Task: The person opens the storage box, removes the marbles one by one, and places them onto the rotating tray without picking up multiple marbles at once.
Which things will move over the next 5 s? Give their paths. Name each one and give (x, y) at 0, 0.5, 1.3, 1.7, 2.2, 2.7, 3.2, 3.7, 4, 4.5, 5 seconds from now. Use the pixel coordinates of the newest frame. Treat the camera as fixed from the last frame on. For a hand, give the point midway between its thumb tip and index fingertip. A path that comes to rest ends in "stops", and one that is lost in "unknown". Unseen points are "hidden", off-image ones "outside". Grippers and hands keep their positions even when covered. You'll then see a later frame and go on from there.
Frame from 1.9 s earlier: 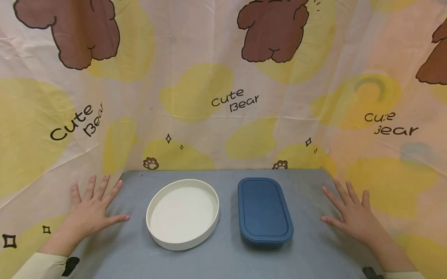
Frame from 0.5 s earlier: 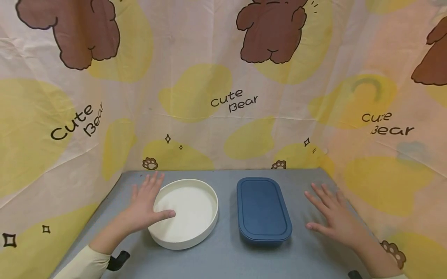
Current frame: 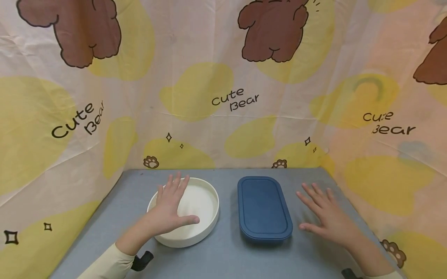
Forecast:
left hand: (191, 197) (214, 207) (243, 220) (243, 224) stops
right hand: (296, 210) (288, 215) (280, 221) (275, 226) (268, 231) (265, 233) (263, 234) (262, 235) (262, 235) (262, 234) (269, 224)

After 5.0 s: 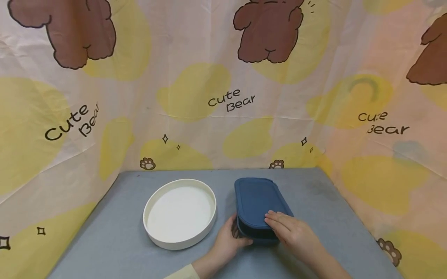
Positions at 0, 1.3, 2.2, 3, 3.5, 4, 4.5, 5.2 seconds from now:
blue storage box lid: (262, 203) (272, 187) (294, 181) (304, 185) (307, 190) (311, 193) (320, 199) (324, 206)
right hand: (265, 225) (290, 200) (311, 193) (323, 196) (328, 199) (334, 205) (342, 219) (339, 231)

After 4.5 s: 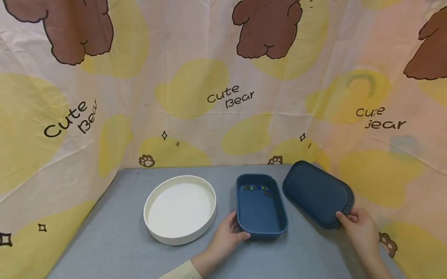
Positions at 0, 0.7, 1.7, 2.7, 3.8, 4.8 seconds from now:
blue storage box lid: (318, 194) (318, 199) (314, 208) (313, 212) stops
right hand: (340, 213) (337, 225) (337, 230) (327, 239) (337, 243) (317, 207)

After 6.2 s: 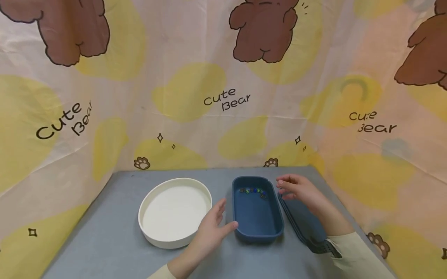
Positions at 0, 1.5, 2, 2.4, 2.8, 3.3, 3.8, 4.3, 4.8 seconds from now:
left hand: (230, 211) (168, 207) (144, 213) (141, 218) (141, 220) stops
right hand: (275, 182) (241, 183) (240, 185) (237, 185) (239, 184) (238, 189) (238, 191) (239, 191) (233, 184)

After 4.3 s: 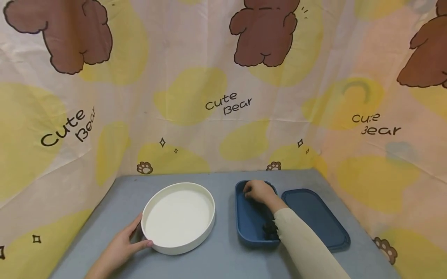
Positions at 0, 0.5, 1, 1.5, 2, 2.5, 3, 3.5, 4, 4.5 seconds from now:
grayish glass marble: (245, 195) (240, 189) (224, 183) (206, 186) (187, 190) (180, 198) (176, 212) stops
right hand: (241, 195) (236, 188) (221, 184) (204, 186) (186, 191) (178, 198) (179, 197) (206, 182) (231, 184) (242, 186)

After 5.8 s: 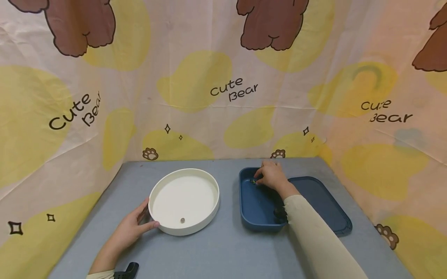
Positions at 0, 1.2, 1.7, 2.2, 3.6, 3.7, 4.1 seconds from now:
yellowish glass marble: (255, 181) (253, 184) (248, 176) (231, 172) (193, 181) (191, 183) (188, 195)
right hand: (253, 182) (249, 184) (245, 176) (228, 172) (191, 182) stops

